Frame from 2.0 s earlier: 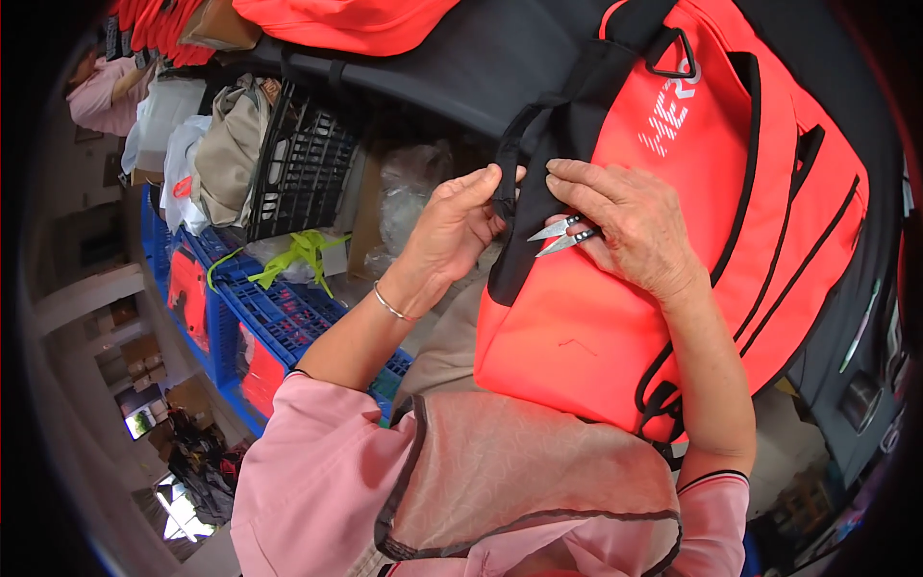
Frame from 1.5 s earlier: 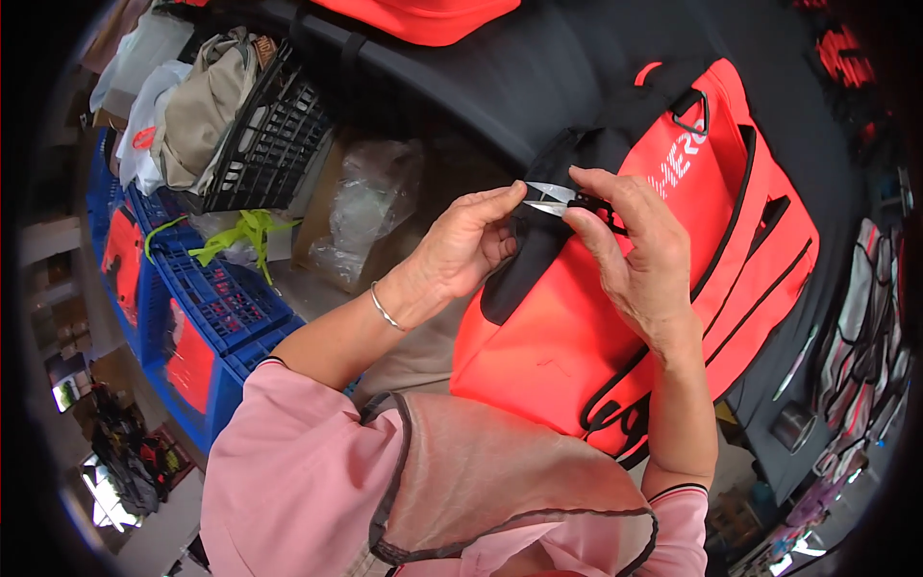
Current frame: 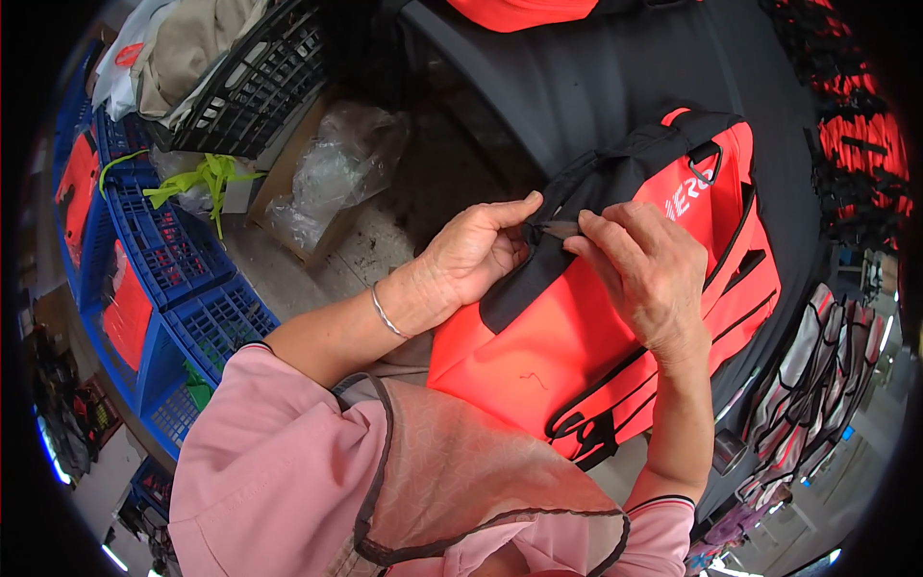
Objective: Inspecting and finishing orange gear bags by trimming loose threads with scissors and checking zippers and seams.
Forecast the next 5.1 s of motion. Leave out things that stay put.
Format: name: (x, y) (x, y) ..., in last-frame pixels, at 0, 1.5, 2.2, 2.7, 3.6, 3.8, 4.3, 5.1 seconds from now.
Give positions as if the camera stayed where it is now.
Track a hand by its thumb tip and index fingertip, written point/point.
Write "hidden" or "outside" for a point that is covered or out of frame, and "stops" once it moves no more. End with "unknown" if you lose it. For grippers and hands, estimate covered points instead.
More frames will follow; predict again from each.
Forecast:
orange HERO backpack with black trim: (606, 303) (600, 306) (602, 302) (600, 307) (623, 334) (629, 340) (639, 349) (620, 281)
thread snips with orange cord: (574, 231) (571, 235) (636, 205) (550, 167) (717, 285) (718, 292) (718, 286) (714, 389)
left hand: (535, 190)/(549, 204) (541, 190)/(549, 204) (539, 188)/(553, 202) (480, 326)/(510, 257) (530, 366)/(537, 332) (528, 346)/(532, 316) (526, 347)/(533, 322) (459, 212)/(455, 150)
right hand: (577, 243)/(596, 222) (577, 244)/(595, 221) (622, 216)/(642, 203) (528, 171)/(563, 159) (689, 268)/(711, 255) (689, 278)/(712, 261) (682, 269)/(702, 252) (735, 367)/(740, 365)

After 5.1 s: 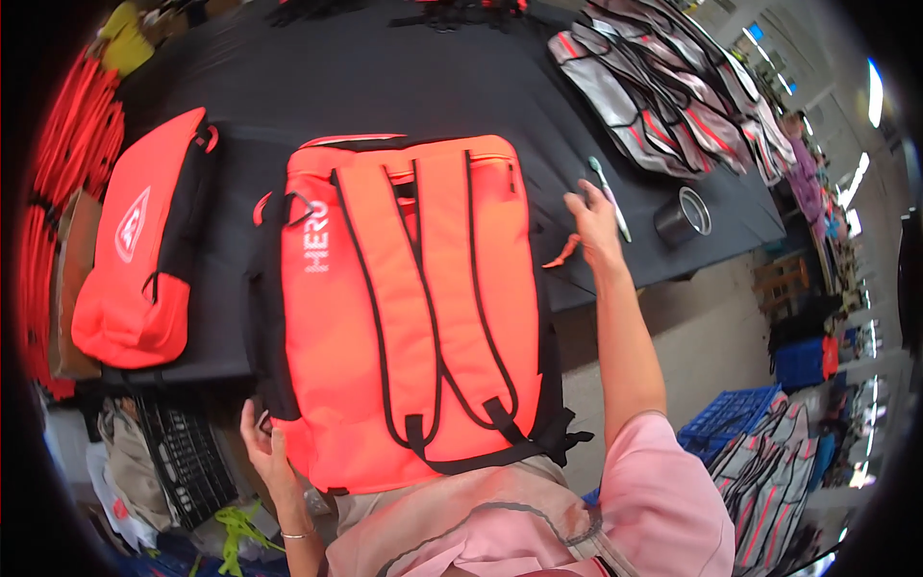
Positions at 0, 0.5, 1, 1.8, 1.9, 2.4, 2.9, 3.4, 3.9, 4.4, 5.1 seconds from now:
orange HERO backpack with black trim: (411, 310) (377, 290) (372, 278) (397, 297) (391, 288) (384, 314) (377, 314) (377, 321) (384, 318) (372, 314) (375, 318)
thread snips with orange cord: (575, 231) (541, 186) stops
pink, white and green toothbrush: (610, 199) (605, 186) (719, 216) (711, 243) (705, 243) (555, 217) (505, 234) (550, 250) (524, 209) (416, 194) (458, 215)
left hand: (282, 426)/(254, 401) (225, 362)/(205, 327) (235, 296)/(229, 274) (460, 196)/(444, 150) (479, 186)/(455, 131) (462, 310)/(471, 255) (467, 321)/(476, 273) (469, 318)/(470, 271) (410, 276)/(400, 233) (408, 283)/(401, 240) (406, 282)/(401, 241)
right hand: (566, 193)/(576, 181) (602, 207)/(611, 202) (723, 226)/(724, 227) (717, 261)/(719, 256) (714, 263)/(715, 258) (577, 232)/(572, 217) (546, 242)/(533, 237) (586, 252)/(577, 249) (554, 209)/(545, 202) (456, 206)/(436, 195) (506, 221)/(479, 214)

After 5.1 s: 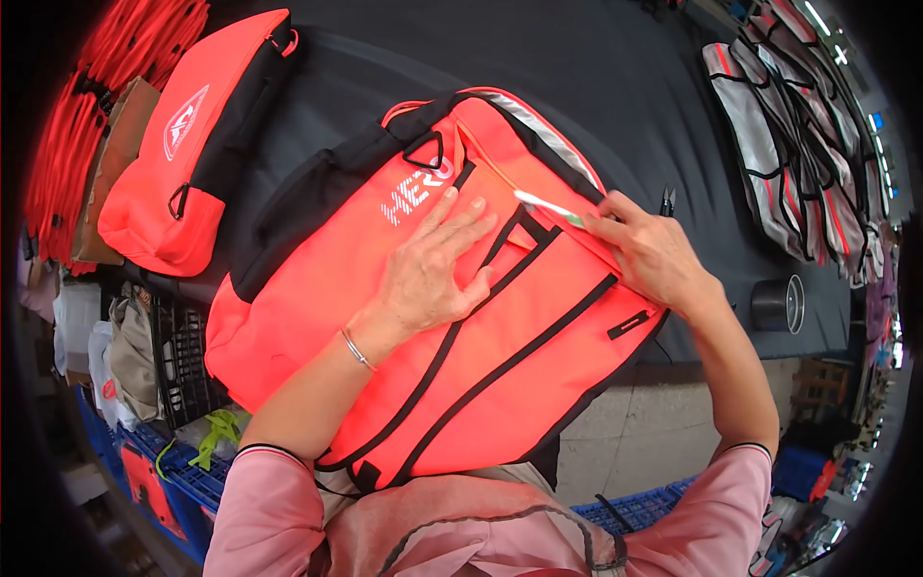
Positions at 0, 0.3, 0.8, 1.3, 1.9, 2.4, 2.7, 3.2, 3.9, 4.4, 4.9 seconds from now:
orange HERO backpack with black trim: (433, 296) (440, 291) (441, 295) (458, 297) (440, 298) (428, 307) (417, 305) (410, 316) (378, 46) (434, 287) (415, 316)
pink, white and green toothbrush: (571, 218) (546, 189) (552, 189) (630, 248) (678, 371) (630, 342) (648, 352) (647, 324) (903, 301) (625, 270) (650, 264)
left hand: (482, 269)/(492, 220) (480, 271)/(494, 219) (482, 267)/(493, 218) (483, 257)/(493, 210) (338, 191)/(319, 152) (311, 217)/(288, 216) (266, 277)/(280, 292) (265, 289)/(289, 298) (72, 144)/(127, 138) (334, 188)/(303, 136) (411, 253)/(379, 198)
right hand: (619, 241)/(592, 221) (591, 210)/(568, 194) (602, 212)/(579, 203) (668, 259)/(663, 262) (634, 373)/(627, 378) (583, 357)/(590, 343) (599, 356)/(606, 348) (601, 333)/(608, 328) (902, 242)/(877, 192) (590, 288)/(599, 285) (605, 285)/(638, 260)

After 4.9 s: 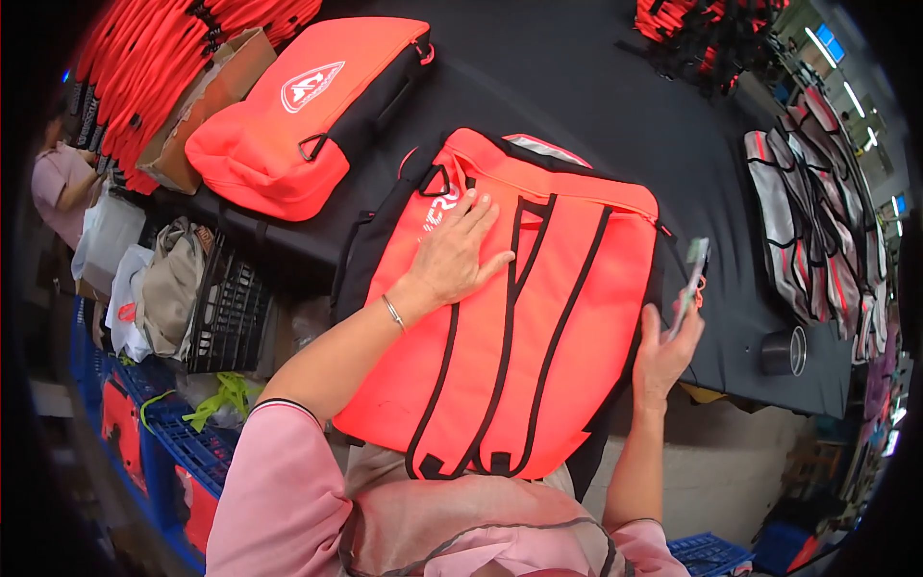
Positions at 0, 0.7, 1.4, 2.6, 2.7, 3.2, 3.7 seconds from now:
orange HERO backpack with black trim: (498, 310) (484, 309) (491, 309) (279, 56) (240, 96) (282, 107) (302, 77)
pink, white and green toothbrush: (688, 291) (567, 186) (703, 306) outside (415, 11) (401, 57) (604, 79)
left hand: (507, 256)/(488, 206) (494, 245)/(493, 220) (385, 326)/(377, 297) (147, 32)/(141, 52) (153, 85)/(146, 96) (184, 142)/(177, 139) (202, 151)/(206, 131)
right hand: (654, 304)/(679, 288) (589, 190)/(592, 185) (663, 322)/(668, 322) outside (393, 25)/(408, 29) (379, 76)/(391, 82) (599, 104)/(598, 118)

